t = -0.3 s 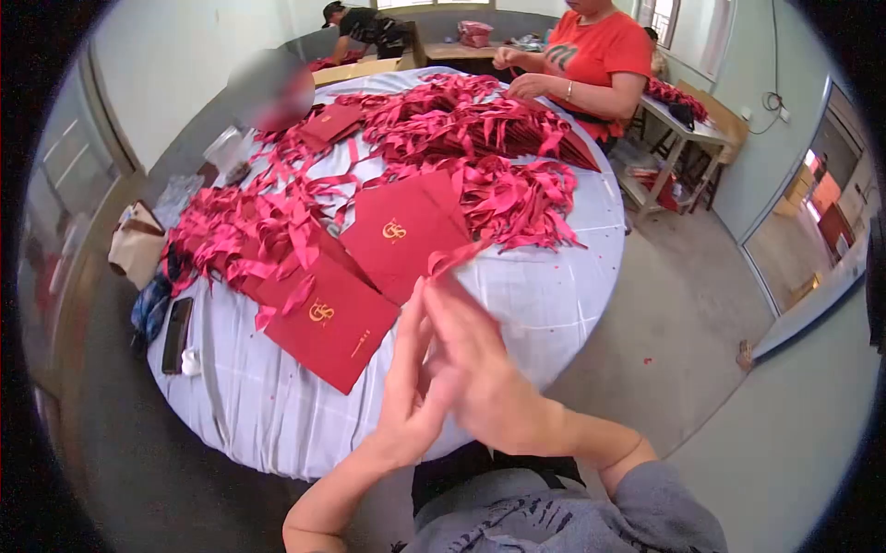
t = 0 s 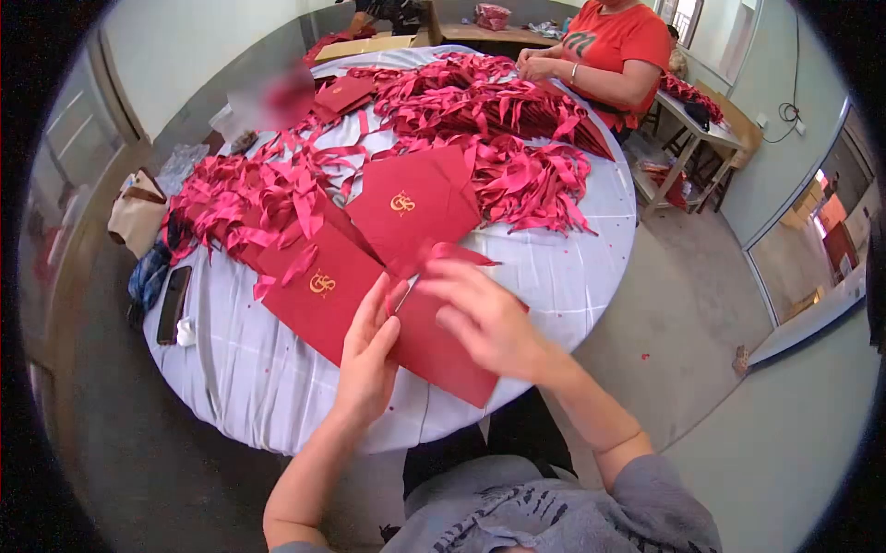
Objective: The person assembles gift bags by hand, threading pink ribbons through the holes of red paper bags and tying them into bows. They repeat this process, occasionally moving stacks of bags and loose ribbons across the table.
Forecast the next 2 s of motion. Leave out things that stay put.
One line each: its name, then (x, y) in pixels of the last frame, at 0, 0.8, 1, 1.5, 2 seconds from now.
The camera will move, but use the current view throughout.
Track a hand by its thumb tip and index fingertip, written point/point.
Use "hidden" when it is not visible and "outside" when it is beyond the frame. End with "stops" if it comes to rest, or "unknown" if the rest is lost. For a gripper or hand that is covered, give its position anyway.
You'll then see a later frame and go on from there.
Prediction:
red paper gift bag with pink ribbon handles: (443, 346) (455, 316) (463, 322) (464, 318) (446, 303)
left hand: (396, 316)/(390, 276) (419, 304)/(435, 287) (418, 312)/(435, 293) (421, 312)/(435, 297) (383, 296)/(382, 289)
right hand: (447, 312)/(428, 284) (499, 299)/(492, 276) (479, 304)/(488, 280) (481, 302)/(485, 286) (525, 221)/(516, 204)

